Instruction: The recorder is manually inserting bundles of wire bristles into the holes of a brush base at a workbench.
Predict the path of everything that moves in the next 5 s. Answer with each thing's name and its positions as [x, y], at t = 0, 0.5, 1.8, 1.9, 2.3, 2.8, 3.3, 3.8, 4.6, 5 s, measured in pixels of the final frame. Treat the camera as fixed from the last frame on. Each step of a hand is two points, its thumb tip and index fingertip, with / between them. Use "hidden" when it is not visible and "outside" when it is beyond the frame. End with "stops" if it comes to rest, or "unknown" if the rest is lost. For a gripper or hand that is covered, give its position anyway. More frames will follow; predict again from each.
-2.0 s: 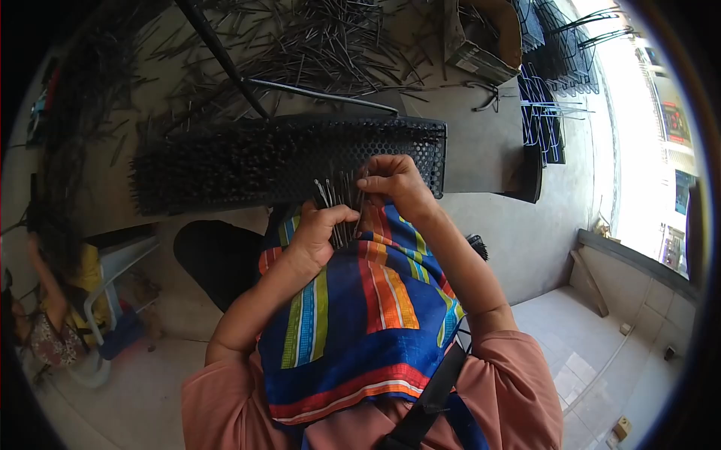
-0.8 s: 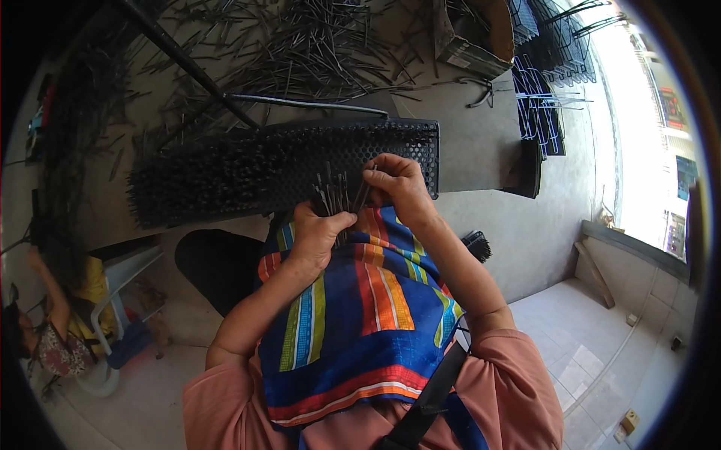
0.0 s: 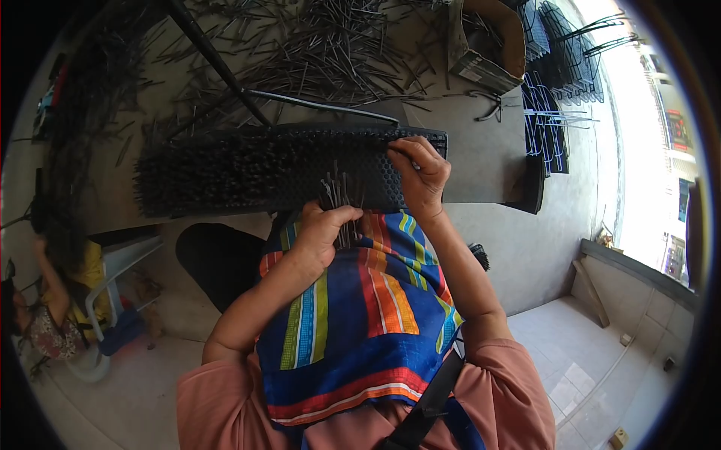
bundle of dark wire bristles: [341, 201] [340, 208] [332, 210] [335, 211] [318, 219] [312, 215] [312, 217] [316, 217] stops
left hand: [356, 209]/[358, 202] [356, 210]/[357, 204] [348, 215]/[351, 208] [351, 216]/[353, 204] [334, 224]/[335, 210] [328, 225]/[325, 216] [331, 224]/[328, 211] [331, 222]/[332, 212] [331, 225]/[332, 220] [333, 221]/[336, 210]
right hand: [393, 152]/[393, 146] [385, 140]/[384, 128] [373, 178]/[374, 161] [353, 197]/[350, 188] [354, 151]/[353, 150] [331, 152]/[330, 143] [330, 180]/[339, 175] [360, 154]/[359, 149] [352, 154]/[350, 147] [348, 159]/[348, 150]

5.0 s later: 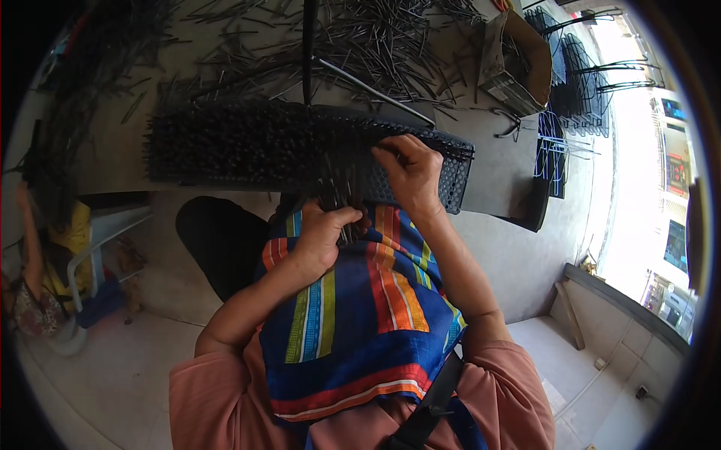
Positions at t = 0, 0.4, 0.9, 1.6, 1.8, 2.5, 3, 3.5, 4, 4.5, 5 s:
left hand: [357, 211]/[360, 201] [359, 210]/[361, 202] [361, 207]/[364, 202] [364, 210]/[366, 201] [366, 211]/[368, 205] [365, 206]/[368, 197] [367, 205]/[372, 197] [365, 211]/[366, 208] [369, 211]/[370, 209] [372, 203]/[372, 200] [373, 212]/[377, 202]
right hand: [382, 152]/[383, 143] [401, 143]/[405, 139] [391, 152]/[395, 142] [413, 150]/[417, 145] [407, 152]/[412, 146] [370, 190]/[372, 185] [382, 184]/[385, 187] [432, 155]/[431, 151] [428, 153]/[431, 149] [414, 151]/[417, 143] [378, 184]/[379, 181]

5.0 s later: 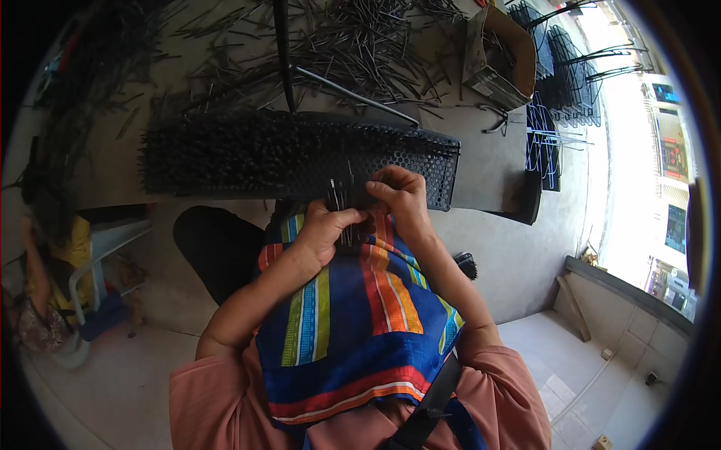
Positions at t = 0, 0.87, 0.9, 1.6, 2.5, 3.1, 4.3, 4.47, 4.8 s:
bundle of dark wire bristles: [344, 205] [318, 211] [316, 211] [316, 206] [328, 203] stops
left hand: [363, 214]/[366, 203] [332, 215]/[332, 204] [333, 215]/[332, 205] [334, 211]/[335, 204] [345, 207]/[345, 200] [354, 215]/[353, 199] [346, 207]/[349, 196] stops
right hand: [366, 186]/[367, 183] [354, 148]/[354, 142] [354, 148]/[354, 142] [346, 152]/[349, 144] [370, 142]/[375, 136] [356, 180]/[358, 176] [372, 150]/[373, 144] [368, 153]/[368, 145] [363, 150]/[362, 140]

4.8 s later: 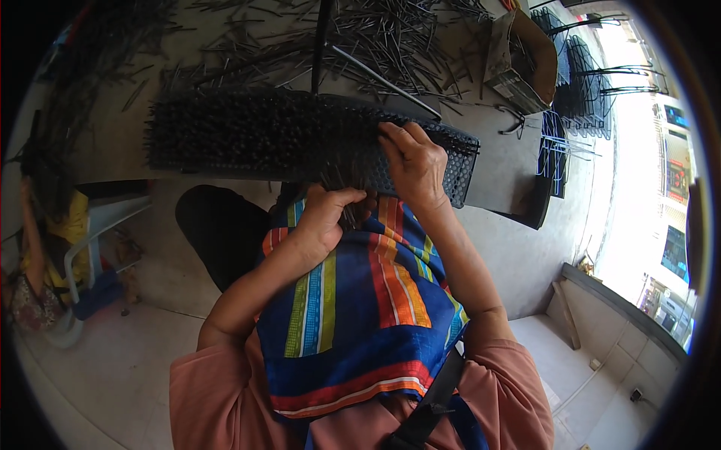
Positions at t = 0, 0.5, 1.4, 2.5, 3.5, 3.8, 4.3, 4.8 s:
bundle of dark wire bristles: [344, 191] [347, 191] [346, 190] [326, 195] [321, 199] [324, 202] [325, 204] [331, 202]
left hand: [362, 194]/[364, 179] [368, 195]/[373, 179] [365, 194]/[371, 182] [340, 198]/[336, 180] [343, 197]/[338, 177] [342, 200]/[348, 186] [346, 199]/[348, 188] [346, 194]/[346, 179]
right hand: [385, 139]/[386, 128] [378, 172]/[378, 168] [400, 155]/[405, 151] [359, 148]/[360, 140] [360, 170]/[361, 169] [377, 143]/[380, 138] [374, 146]/[377, 138] [370, 142]/[371, 134]

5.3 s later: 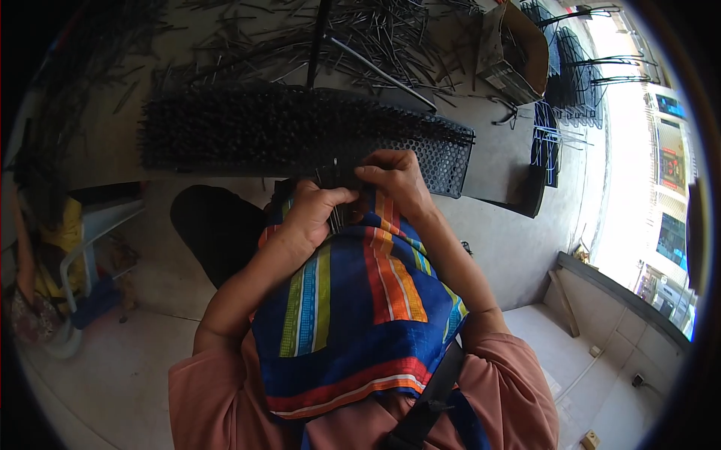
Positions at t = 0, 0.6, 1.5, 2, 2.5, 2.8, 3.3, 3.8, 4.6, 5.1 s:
bundle of dark wire bristles: [332, 193] [342, 220] [344, 197] [340, 197] [358, 194] [376, 197] [391, 188] [387, 183] stops
left hand: [354, 191]/[356, 174] [353, 213]/[358, 200] [360, 195]/[360, 182] [354, 191]/[355, 177] [375, 198]/[380, 184] [393, 202]/[399, 185] [402, 191]/[408, 184] [401, 189]/[406, 178] [401, 184]/[401, 171] [402, 187]/[403, 177]
right hand: [365, 166]/[369, 167] [395, 136]/[400, 132] [390, 141]/[395, 134] [378, 139]/[381, 131] [376, 182]/[381, 185] [407, 176]/[407, 177] [451, 144]/[456, 140] [442, 142]/[447, 136] [427, 151]/[430, 146] [438, 134]/[440, 123]

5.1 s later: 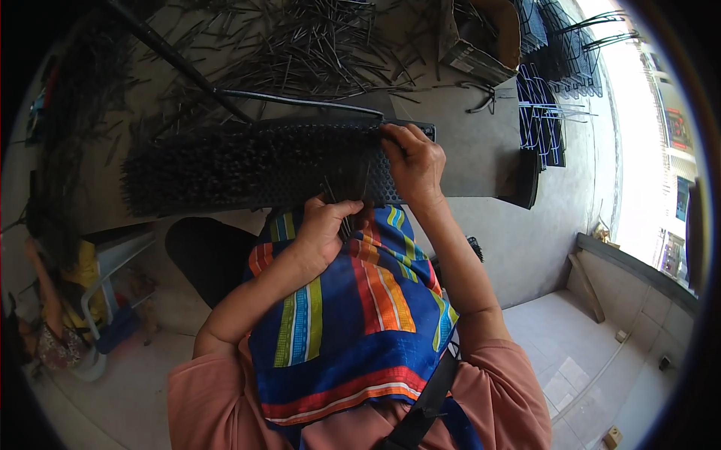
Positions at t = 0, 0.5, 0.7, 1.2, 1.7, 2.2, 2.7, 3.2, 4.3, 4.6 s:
bundle of dark wire bristles: [341, 205] [347, 203] [344, 194] [348, 196] [347, 198] [348, 198] [352, 198] [355, 197] [358, 198] [361, 191]
left hand: [359, 202]/[360, 191] [369, 202]/[371, 187] [363, 194]/[366, 181] [366, 195]/[368, 186] [368, 196]/[370, 191] [368, 192]/[371, 189] [375, 197]/[378, 188] [369, 195]/[372, 190] [378, 198]/[377, 194] [383, 192]/[382, 185]
right hand: [388, 139]/[388, 127] [381, 169]/[382, 169] [406, 150]/[406, 151] [407, 143]/[411, 138] [400, 149]/[404, 143] [398, 146]/[401, 137] [395, 177]/[394, 178] [418, 152]/[421, 148] [410, 151]/[415, 144] [398, 168]/[401, 166]

